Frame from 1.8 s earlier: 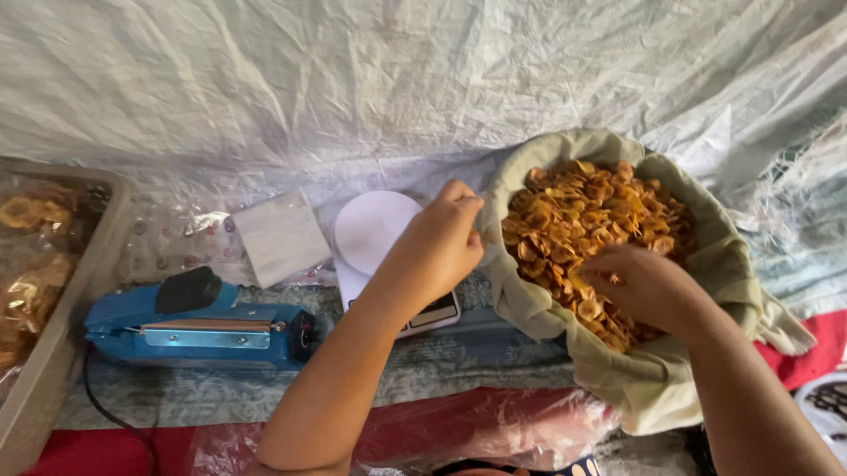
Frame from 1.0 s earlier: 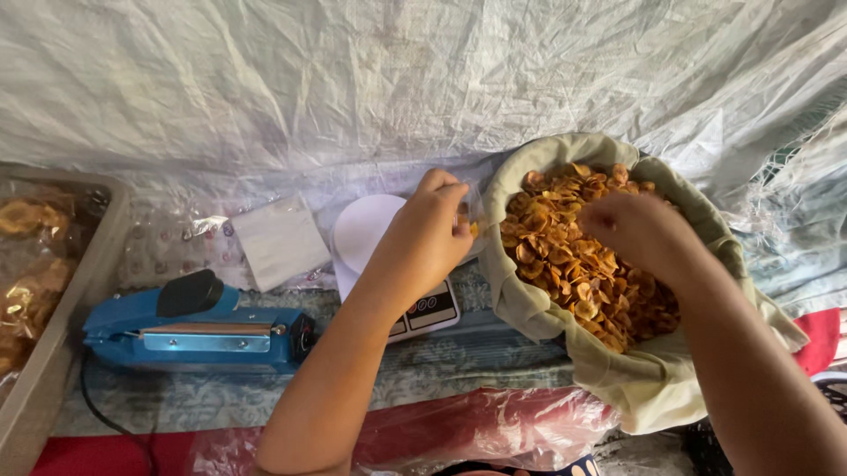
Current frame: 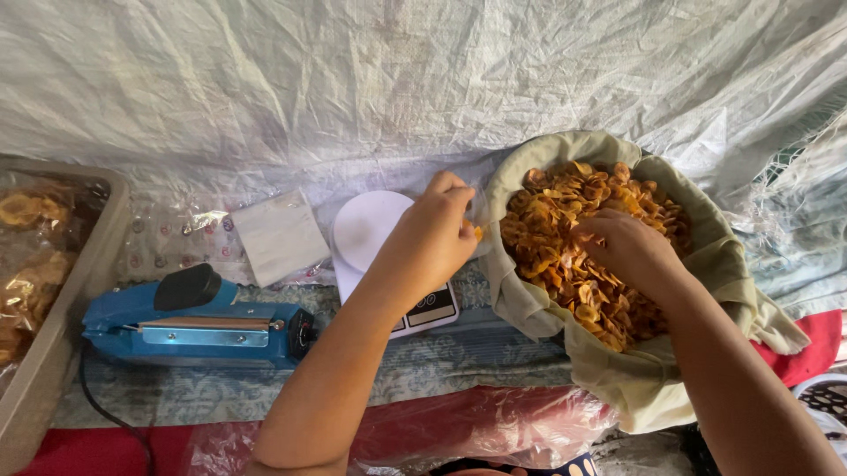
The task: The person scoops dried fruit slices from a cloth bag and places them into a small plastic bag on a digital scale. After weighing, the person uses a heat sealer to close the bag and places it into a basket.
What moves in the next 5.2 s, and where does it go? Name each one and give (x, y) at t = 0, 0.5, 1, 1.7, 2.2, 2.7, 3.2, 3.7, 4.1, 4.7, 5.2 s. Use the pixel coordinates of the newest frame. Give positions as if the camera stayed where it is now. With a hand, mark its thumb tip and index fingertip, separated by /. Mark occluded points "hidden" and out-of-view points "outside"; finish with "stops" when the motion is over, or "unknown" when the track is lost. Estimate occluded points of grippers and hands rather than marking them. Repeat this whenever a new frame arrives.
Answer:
small clear plastic bag: (478, 229) (479, 231) (481, 231) (488, 240) (484, 236) (494, 246) (489, 240) stops
left hand: (469, 228)/(470, 195) (468, 228)/(471, 195) (471, 232)/(474, 197) (483, 252)/(482, 226) (477, 237)/(481, 200) (486, 253)/(486, 223) (483, 241)/(483, 214) (481, 237)/(485, 202) stops
right hand: (583, 244)/(576, 232) (588, 230)/(582, 217) (589, 227)/(589, 222) (530, 217)/(525, 201) (552, 252)/(557, 243) (515, 229)/(511, 213) (558, 274)/(551, 260) (616, 234)/(642, 213) (608, 250)/(594, 228) (585, 222)/(585, 211) (593, 198)/(586, 182)

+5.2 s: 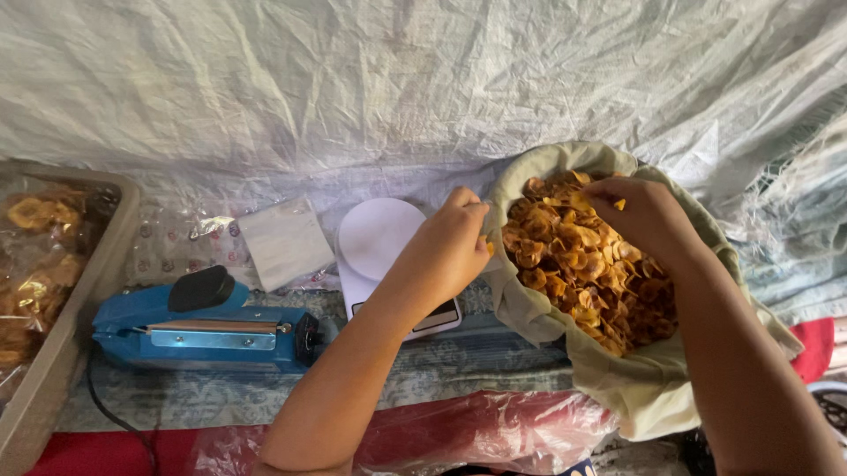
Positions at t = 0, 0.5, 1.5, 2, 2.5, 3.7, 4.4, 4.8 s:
small clear plastic bag: (488, 245) (482, 243) (488, 259) (482, 240) (480, 236) (454, 219) (486, 251) (474, 231)
left hand: (481, 246)/(484, 211) (484, 253)/(485, 217) (483, 266)/(489, 246) (479, 245)/(492, 203) (475, 239)/(487, 199) (456, 221)/(460, 186) (486, 256)/(492, 221) (468, 238)/(480, 201)
right hand: (592, 206)/(585, 189) (524, 235)/(506, 211) (520, 246)/(487, 234) (577, 264)/(566, 246) (578, 254)/(568, 242) (630, 239)/(635, 237) (510, 248)/(494, 232) (614, 235)/(621, 237)

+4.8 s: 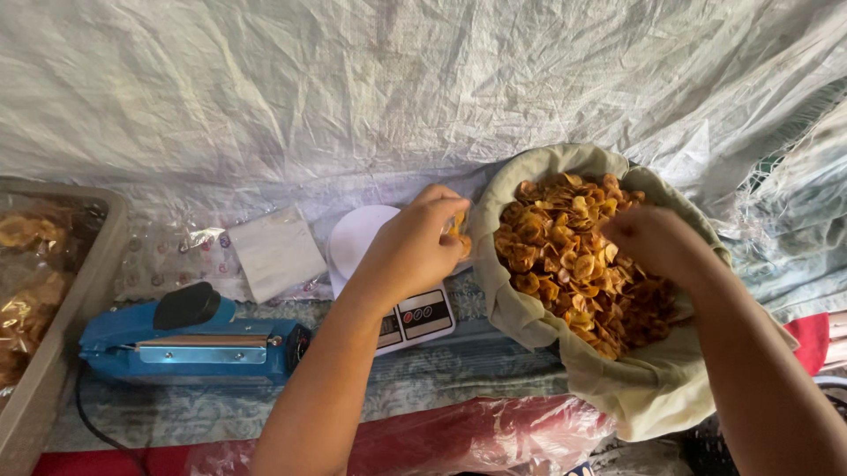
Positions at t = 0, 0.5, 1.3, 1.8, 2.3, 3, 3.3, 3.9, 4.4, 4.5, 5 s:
small clear plastic bag: (459, 235) (462, 241) (457, 248) (459, 247) (474, 242) (488, 241) (486, 238) (477, 231) (468, 235) (474, 241) (462, 257)
round golden dried fruit slice: hidden hidden hidden hidden (529, 223) (505, 192) (498, 196) hidden hidden hidden hidden
left hand: (453, 242)/(464, 205) (461, 248)/(465, 213) (446, 259)/(462, 225) (453, 248)/(466, 217) (469, 253)/(483, 224) (490, 214)/(491, 206) (488, 216)/(488, 208) (473, 208)/(490, 194) (456, 220)/(477, 196) (454, 226)/(478, 205) (452, 246)/(473, 221)
right hand: (603, 234)/(610, 236) (611, 244)/(609, 231) (518, 227)/(504, 210) (582, 263)/(581, 248) (558, 214)/(542, 206) (511, 211)/(497, 203) (513, 208)/(496, 198) (612, 221)/(611, 208) (614, 245)/(615, 239) (614, 234)/(614, 228) (580, 216)/(574, 198)

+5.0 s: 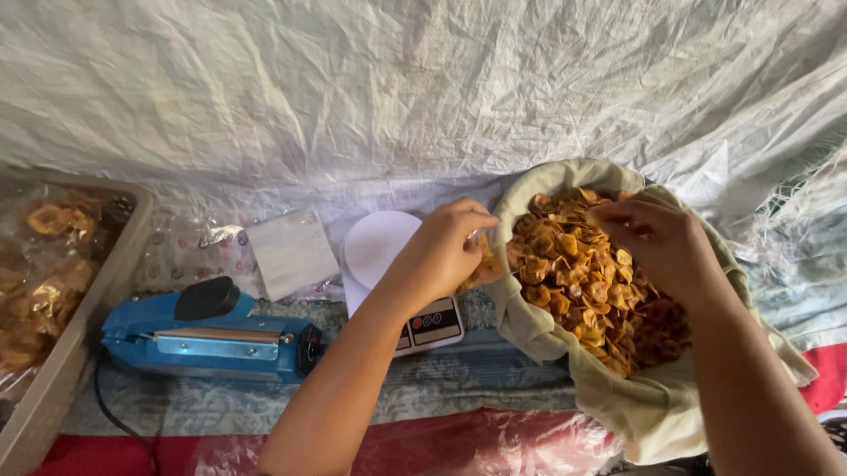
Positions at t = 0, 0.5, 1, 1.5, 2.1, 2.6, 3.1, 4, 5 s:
small clear plastic bag: (482, 262) (471, 261) (473, 261) (444, 250) (445, 233) (395, 253) (394, 267) (410, 239) (378, 243)
left hand: (471, 250)/(493, 227) (465, 246)/(485, 223) (471, 242)/(489, 218) (434, 242)/(454, 229) (403, 207)/(416, 208) (384, 259)/(385, 255) (380, 247)/(386, 245) (351, 250)/(365, 239) (366, 271)/(376, 260)
right hand: (602, 226)/(596, 208) (573, 239)/(560, 227) (598, 259)/(594, 243) (494, 238)/(472, 234) (480, 229)/(492, 226) (430, 272)/(422, 262) (445, 256)/(412, 244) (444, 232)/(432, 227) (440, 252)/(423, 249)

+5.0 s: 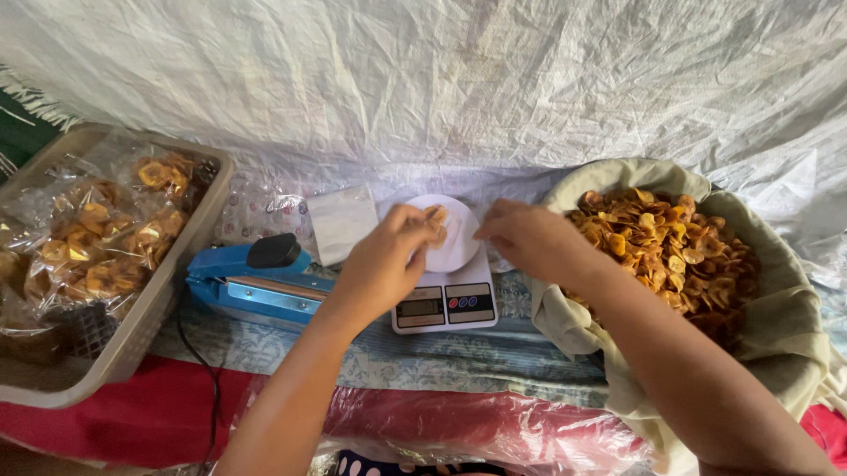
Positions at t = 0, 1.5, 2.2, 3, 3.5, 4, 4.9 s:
left hand: (422, 253)/(432, 243) (431, 228)/(447, 214) (433, 227)/(448, 208) stops
right hand: (495, 246)/(478, 240) (652, 228)/(649, 218) (638, 248)/(634, 239) (636, 226)/(638, 217) (633, 225)/(631, 214) (630, 214)/(627, 204) (583, 226)/(580, 218)

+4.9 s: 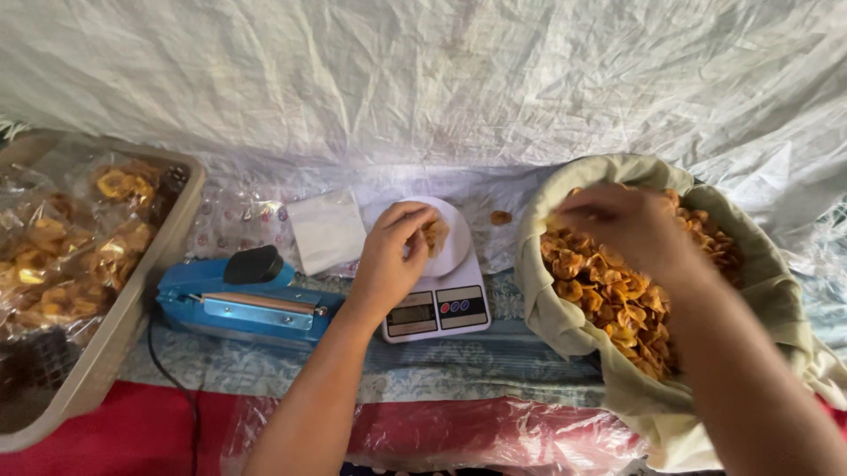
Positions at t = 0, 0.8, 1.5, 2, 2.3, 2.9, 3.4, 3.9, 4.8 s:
small clear plastic bag: (435, 235) (426, 240) (428, 254) (422, 259) (408, 243) (431, 235) (434, 247) (440, 258) (430, 236)
left hand: (421, 235)/(433, 210) (412, 242)/(429, 213) (419, 240)/(425, 245) (444, 281)/(448, 272) (429, 281)/(446, 276) (415, 241)/(432, 205) (424, 243)/(436, 210) (419, 251)/(442, 219) (417, 242)/(429, 201)
right hand: (567, 221)/(563, 212) (448, 237)/(439, 227) (695, 264)/(702, 241) (638, 294)/(644, 265) (667, 264)/(659, 249) (650, 263)/(650, 251) (647, 244)/(643, 227) (465, 244)/(439, 227) (619, 257)/(622, 243)

